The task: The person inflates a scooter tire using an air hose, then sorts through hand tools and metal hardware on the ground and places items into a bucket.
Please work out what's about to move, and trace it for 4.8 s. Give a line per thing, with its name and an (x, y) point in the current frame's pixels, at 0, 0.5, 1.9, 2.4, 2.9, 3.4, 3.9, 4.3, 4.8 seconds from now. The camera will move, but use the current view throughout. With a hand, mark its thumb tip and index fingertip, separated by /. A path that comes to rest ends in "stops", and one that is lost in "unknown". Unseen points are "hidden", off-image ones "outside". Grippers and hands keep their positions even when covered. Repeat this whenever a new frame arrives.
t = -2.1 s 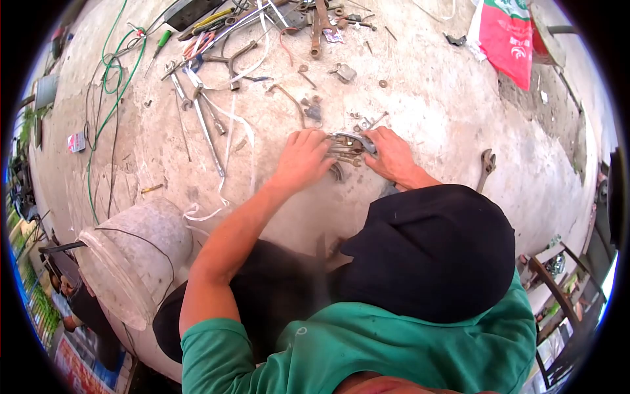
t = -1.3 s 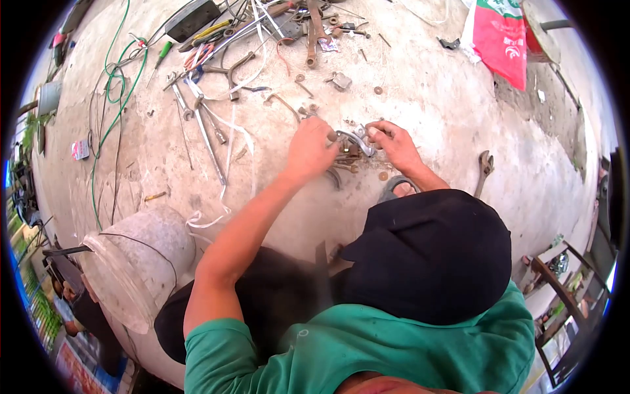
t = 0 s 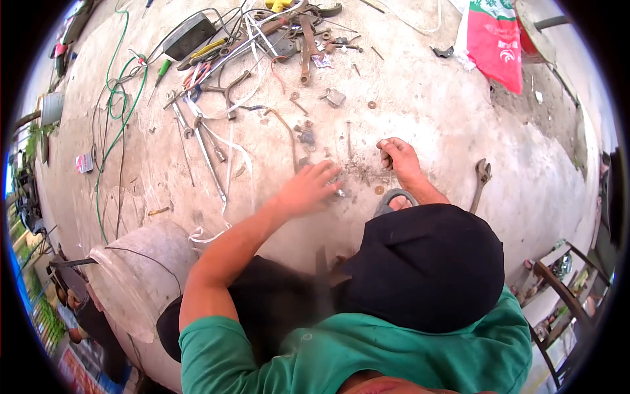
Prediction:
rusty adjustable wrench: (479, 184) (479, 184) (448, 147) (230, 204) (102, 275) stops
handful of dark metal fittings: (305, 135) (305, 135) (305, 135) (305, 135) (305, 135) (305, 135) (313, 157) (301, 161) (298, 155)
left hand: (327, 203)/(338, 184) (326, 188)/(330, 178) (108, 308)/(107, 306) (165, 262)/(138, 245) (95, 319)/(88, 316) (295, 113)/(289, 95) (319, 173)/(320, 158) (312, 169)/(306, 160) (296, 161)/(295, 153)
right hand: (383, 141)/(378, 148) (367, 153)/(364, 159) (454, 157)/(459, 165) (148, 279)/(171, 251) (307, 110)/(316, 116) (347, 140)/(347, 143) (356, 134)/(353, 137) (342, 158)/(346, 151) (331, 166)/(333, 153)

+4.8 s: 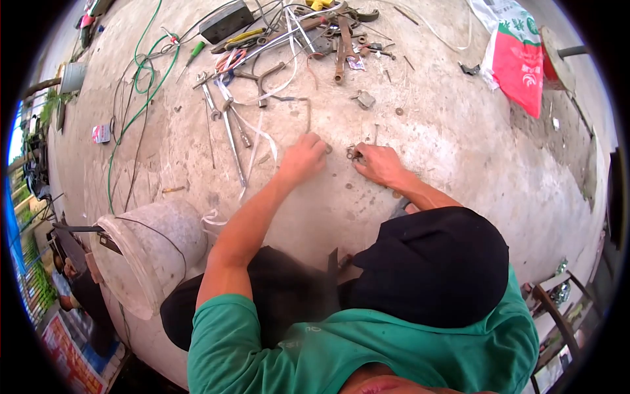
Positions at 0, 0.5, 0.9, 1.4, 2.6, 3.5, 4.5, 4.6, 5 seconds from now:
bent rusty metal rod: (309, 118) (309, 118) (309, 118) (309, 118) (312, 139) (289, 141) (312, 155) stops
handful of dark metal fittings: (324, 150) (267, 122) (75, 260) hidden hidden hidden hidden hidden hidden
handful of nuts, washers and bolts: (351, 153) (334, 155) (314, 159) stops
left hand: (322, 156)/(322, 148) (277, 126)/(272, 120) (75, 246)/(73, 246) (240, 171)/(241, 146) (309, 155)/(309, 142) (303, 154)/(299, 152) (310, 175)/(306, 159) (310, 176)/(305, 160) (304, 167)/(299, 156)
right hand: (356, 164)/(358, 152) (350, 165)/(353, 157) (340, 165)/(345, 159) (336, 160)/(336, 158) (334, 164)/(338, 159) (328, 153)/(332, 142) (334, 157)/(333, 148) (334, 159)/(332, 148) (327, 159)/(325, 142)

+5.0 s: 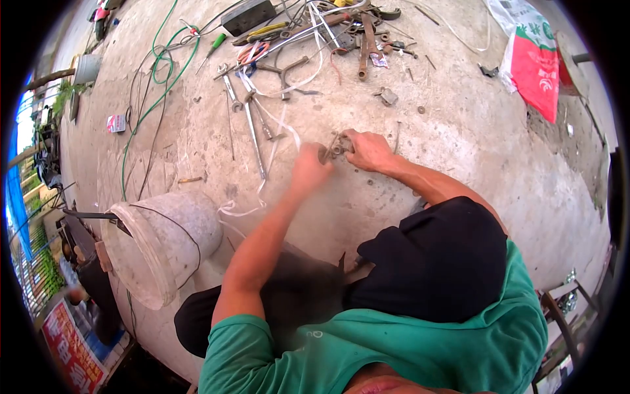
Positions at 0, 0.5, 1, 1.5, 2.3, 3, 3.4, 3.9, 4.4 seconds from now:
bent rusty metal rod: (330, 149) (327, 145) (325, 172) (236, 122) hidden hidden hidden hidden hidden
handful of nuts, washers and bolts: (338, 150) (332, 150) (328, 162) (236, 153) hidden hidden hidden hidden hidden
handful of small washers and screws: hidden hidden hidden hidden hidden hidden hidden (355, 151) (357, 164)
left hand: (326, 161)/(321, 150) (330, 156)/(323, 147) (333, 155)/(336, 149) (259, 127)/(262, 127) (171, 177)/(168, 160) (331, 154)/(337, 147) (328, 152)/(330, 145) (350, 144)/(354, 145) (359, 144)/(359, 157)
right hand: (350, 154)/(348, 137) (342, 154)/(341, 147) (333, 164)/(331, 148) (373, 130)/(372, 115) (371, 142)/(373, 137) (381, 151)/(381, 146) (372, 153)/(376, 149) (355, 158)/(355, 145) (366, 175)/(366, 163)

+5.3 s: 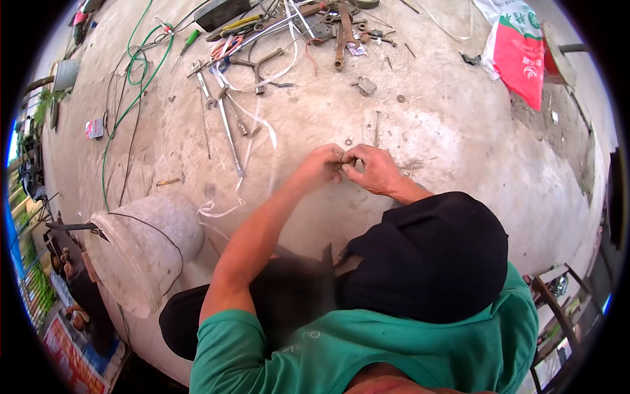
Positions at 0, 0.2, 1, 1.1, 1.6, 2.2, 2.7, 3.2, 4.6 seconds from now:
long thin nail: (376, 127) (376, 127) (360, 120) (361, 120) (317, 135) hidden hidden hidden hidden
handful of small washers and screws: (340, 164) (344, 158) (336, 147) (336, 147) (320, 140) (332, 149) (345, 159) (349, 163) (351, 162)
left hand: (337, 154)/(342, 157) (340, 150)/(348, 151) (339, 134)/(342, 139) (339, 132)/(342, 138) (302, 114)/(325, 134) (323, 174)/(316, 170) (347, 149)/(349, 148) (356, 147)/(354, 159) (356, 144)/(356, 159)
right hand: (347, 168)/(348, 161) (356, 164)/(356, 157) (372, 126)/(372, 122) (372, 126)/(372, 121) (349, 140)/(350, 133) (358, 153)/(362, 150) (353, 163)/(359, 156) (383, 170)/(391, 167) (401, 104)/(404, 98)

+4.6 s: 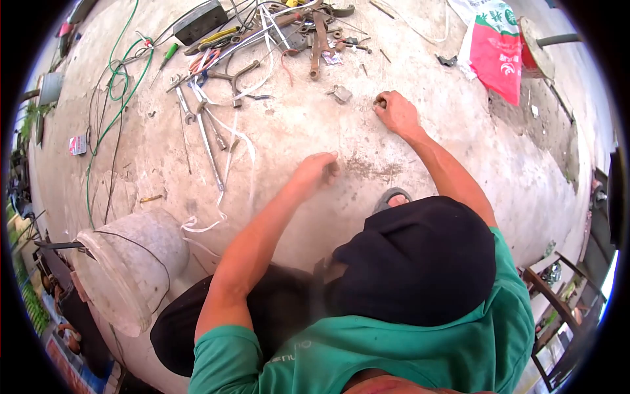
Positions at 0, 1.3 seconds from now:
handful of small washers and screws: (329, 170) (320, 161)
left hand: (333, 152)/(334, 168) (316, 144)/(324, 159)
right hand: (377, 110)/(380, 104) (347, 96)/(344, 85)

